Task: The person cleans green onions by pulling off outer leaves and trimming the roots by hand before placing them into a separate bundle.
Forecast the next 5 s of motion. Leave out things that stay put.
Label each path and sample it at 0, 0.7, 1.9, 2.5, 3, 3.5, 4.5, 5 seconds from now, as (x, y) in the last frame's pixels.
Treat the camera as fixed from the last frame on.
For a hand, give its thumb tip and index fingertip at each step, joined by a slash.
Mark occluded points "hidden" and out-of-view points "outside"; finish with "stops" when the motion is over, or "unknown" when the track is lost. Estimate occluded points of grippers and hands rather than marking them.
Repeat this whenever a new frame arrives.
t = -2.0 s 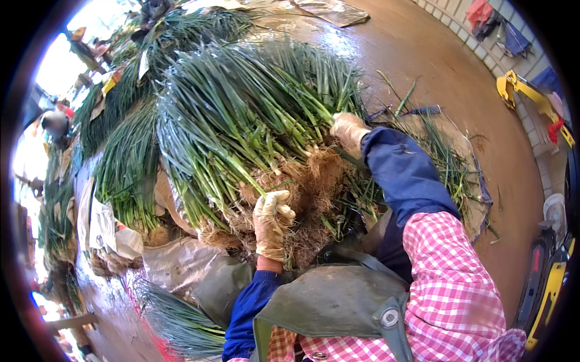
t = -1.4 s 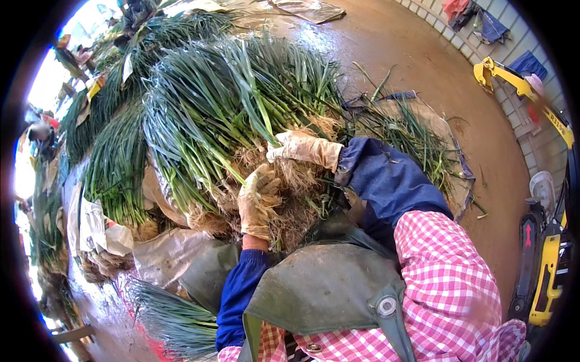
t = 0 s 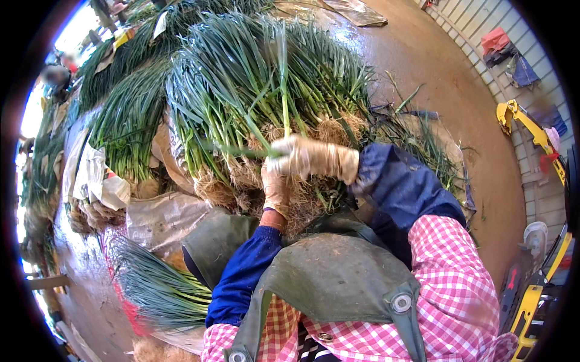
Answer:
bunch of green onions: (261, 138) (272, 150) (264, 147) (259, 152) (270, 156) (264, 156) stops
green onion with roots: (285, 100) (289, 112) hidden hidden hidden hidden hidden hidden
green onion with roots: hidden hidden hidden (311, 124) (294, 133) (297, 128) (285, 123) (278, 133)
left hand: (278, 156)/(282, 151) (284, 161)/(304, 154) (290, 171)/(297, 159) (282, 167)/(294, 158) (294, 169)/(303, 167) (299, 172)/(305, 174) (293, 165)/(306, 159) (281, 168)/(288, 154)
right hand: (271, 171)/(264, 163) (351, 125)/(343, 128) (294, 177)/(294, 173) (319, 170)/(325, 166) (301, 192)/(297, 189) (290, 133)/(303, 131) (285, 113)/(276, 124) (306, 153)/(304, 167)

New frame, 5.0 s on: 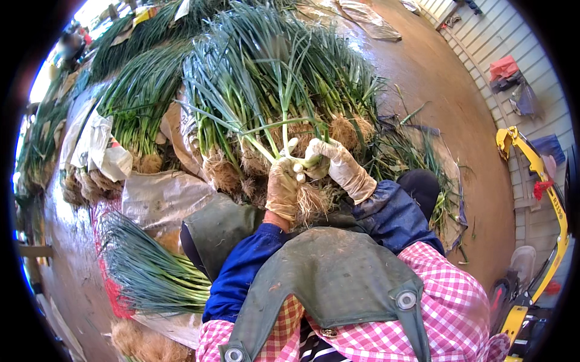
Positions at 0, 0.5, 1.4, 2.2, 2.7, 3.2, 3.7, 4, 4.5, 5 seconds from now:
bunch of green onions: (266, 145) (241, 144) (238, 140) (245, 140) (252, 124) (239, 140) (225, 141) (194, 151) (213, 148) (240, 141)
long green onion leaf: (304, 120) (339, 133) hidden hidden hidden hidden hidden hidden hidden hidden
wide green onion leaf: hidden hidden (286, 82) (337, 63) hidden hidden hidden hidden hidden hidden
green onion with roots: hidden hidden hidden hidden hidden hidden (220, 159) (250, 114) outside (283, 73)
left hand: (285, 157)/(293, 144) (270, 150)/(281, 148) (268, 146)/(280, 145) (276, 145)/(285, 141) (286, 135)/(295, 130) (273, 146)/(285, 140) (255, 149)/(268, 137) (224, 150)/(234, 135) (245, 148)/(251, 132) (268, 147)/(274, 138)
right hand: (313, 142)/(309, 156) (373, 150)/(375, 167) (290, 95)/(292, 83) (373, 43)/(360, 32) (363, 123)/(366, 112) (284, 160)/(288, 154) (254, 165)/(250, 168) (248, 164)/(240, 169) (434, 46)/(412, 37) (285, 104)/(290, 115)

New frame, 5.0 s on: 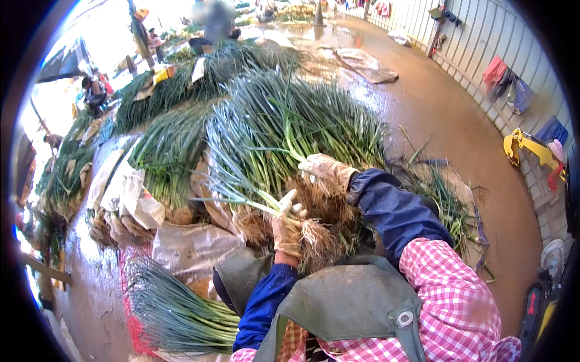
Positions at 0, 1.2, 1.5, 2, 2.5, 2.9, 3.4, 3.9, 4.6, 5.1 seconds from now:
green onion with roots: hidden hidden (266, 150) (282, 134) (270, 169) (274, 166) (281, 164) (265, 173) hidden hidden
green onion with roots: hidden hidden hidden hidden hidden hidden hidden hidden (267, 157) (275, 166)
left hand: (283, 202)/(288, 194) (284, 207)/(288, 200) (282, 207)/(287, 201) (283, 207)/(286, 200) (287, 203)/(293, 204) (284, 206)/(293, 206) (276, 207)/(287, 198) (285, 206)/(287, 204) stops
right hand: (294, 163)/(299, 172) (397, 175)/(403, 177) (271, 177)/(280, 170) (302, 153)/(298, 155) (278, 198)/(281, 199) (288, 205)/(288, 207) (280, 192)/(283, 199) (291, 193)/(290, 196) (257, 179)/(265, 179) (282, 182)/(279, 179)

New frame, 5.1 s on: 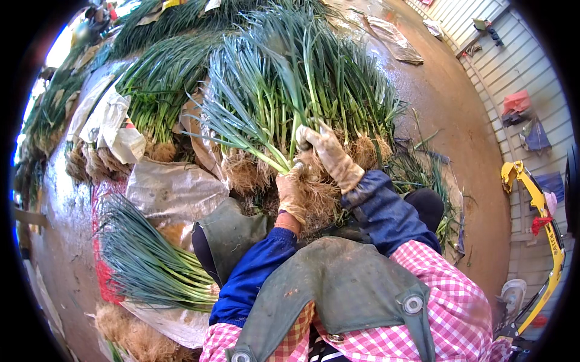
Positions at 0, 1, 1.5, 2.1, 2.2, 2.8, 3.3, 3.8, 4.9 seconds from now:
bunch of green onions: (267, 152) (272, 147) (282, 148) (280, 146) (272, 149) (271, 147) (277, 148) (284, 153) (290, 148)
left hand: (301, 163)/(300, 160) (312, 158)/(315, 148) (314, 166)/(314, 167) (299, 161)/(305, 156) (293, 164)/(300, 161) (295, 155)/(304, 154) (301, 161)/(310, 161) (309, 164)/(314, 168) (314, 174)/(312, 176)
right hand: (300, 133)/(298, 129) (392, 152)/(391, 152) (300, 147)/(308, 147) (311, 164)/(306, 167) (304, 170)/(301, 173) (333, 228)/(338, 228) (307, 179)/(314, 183) (315, 176)/(317, 166) (311, 184)/(312, 179)

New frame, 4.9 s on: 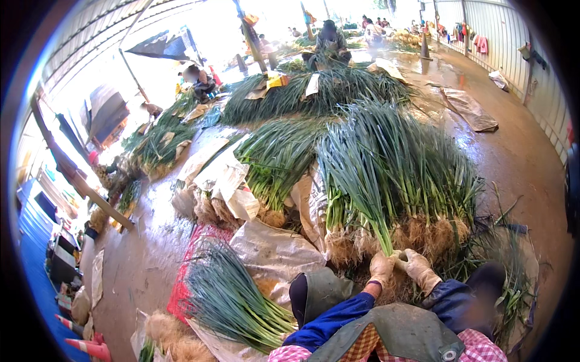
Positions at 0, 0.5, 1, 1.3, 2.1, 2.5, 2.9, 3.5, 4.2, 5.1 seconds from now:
bunch of green onions: (381, 231) (388, 228) (377, 227) (376, 234) (379, 229) (375, 236) (372, 235) (373, 231) (369, 229) (364, 228)
left hand: (398, 254)/(397, 256) (402, 258)/(397, 258) (400, 244)/(402, 245) (395, 248)/(398, 251) (400, 244)/(402, 244) (394, 246)/(397, 247) (392, 247)/(394, 248) (393, 245)/(401, 242) (391, 241)/(397, 236) (386, 241)/(391, 240)
right hand: (394, 262)/(397, 258) (401, 265)/(397, 262) (427, 239)/(425, 240) (401, 258)/(406, 253) (414, 270)/(412, 271) (399, 254)/(400, 252) (395, 262)/(396, 261) (406, 268)/(402, 260) (489, 236)/(478, 249) (469, 218)/(465, 219)

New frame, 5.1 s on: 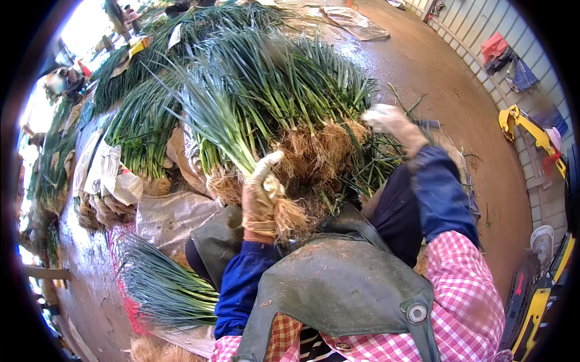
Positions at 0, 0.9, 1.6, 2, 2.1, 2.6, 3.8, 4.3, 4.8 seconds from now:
bunch of green onions: (240, 154) (257, 151) (263, 153) (261, 157) (261, 155) (255, 153) (257, 149) (254, 148) (252, 150)
green onion with roots: hidden (329, 87) (317, 109) (316, 112) (319, 111) (267, 125) (274, 125) (268, 130) (274, 135)
narrow green onion leaf: hidden hidden hidden hidden hidden hidden (291, 92) (275, 150) (331, 103)
left hand: (271, 161)/(278, 157) (287, 158)/(294, 154) (293, 164)/(294, 164) (291, 160)/(296, 156) (288, 160)/(295, 155) (282, 157)/(290, 155) (270, 158)/(285, 153) (264, 160)/(281, 156) (250, 160)/(281, 150)
right hand: (371, 115)/(367, 117) (346, 76)/(337, 84) (280, 147)/(279, 150) (328, 131)/(325, 137) (312, 145)/(310, 147) (308, 112)/(316, 105) (325, 116)/(310, 120) (282, 172)/(276, 164) (385, 131)/(382, 133)

